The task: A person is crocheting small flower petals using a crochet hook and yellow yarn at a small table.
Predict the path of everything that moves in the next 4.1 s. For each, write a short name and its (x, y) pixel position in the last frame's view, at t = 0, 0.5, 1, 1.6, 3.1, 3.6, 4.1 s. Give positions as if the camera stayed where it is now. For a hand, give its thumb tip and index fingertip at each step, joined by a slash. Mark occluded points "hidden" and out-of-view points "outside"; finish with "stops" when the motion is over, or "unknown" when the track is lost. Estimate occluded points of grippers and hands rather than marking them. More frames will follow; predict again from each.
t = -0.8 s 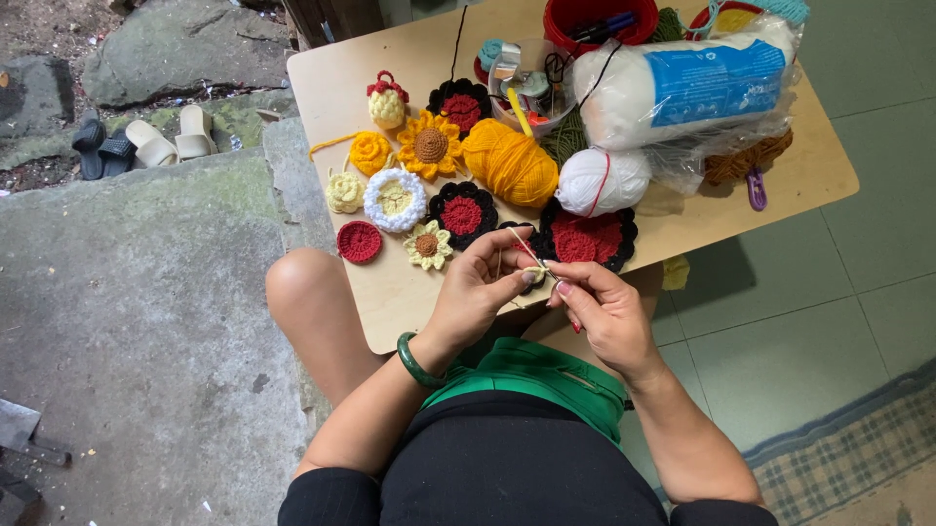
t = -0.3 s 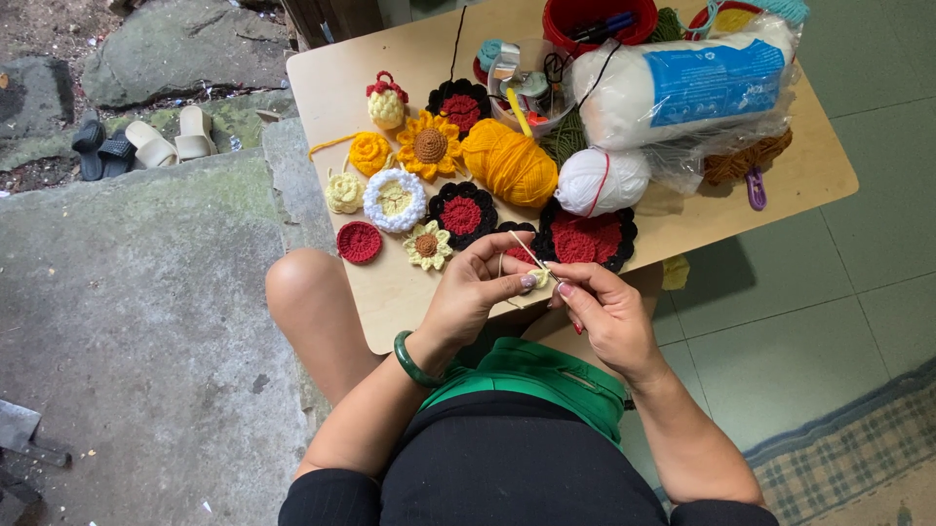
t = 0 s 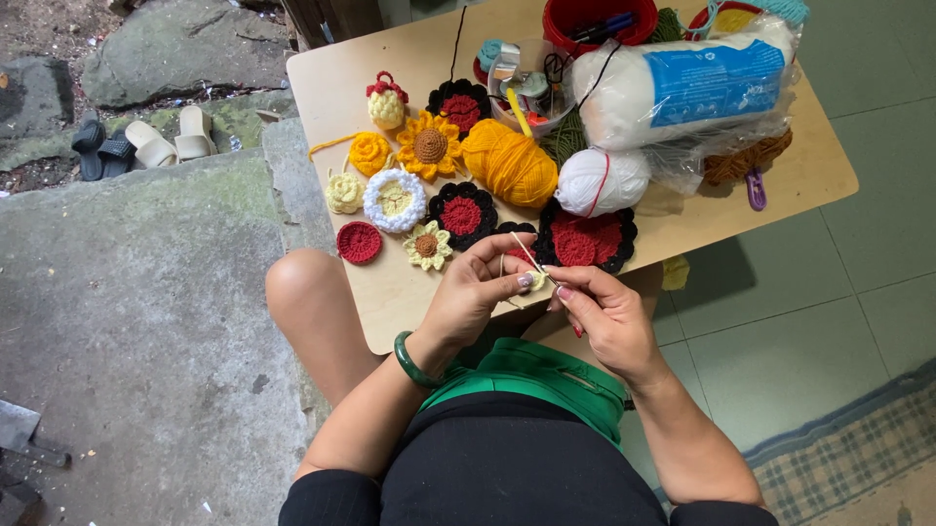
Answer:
right hand: (562, 290)/(549, 268) (564, 291)/(551, 270) (570, 291)/(556, 270) (570, 301)/(546, 282) stops

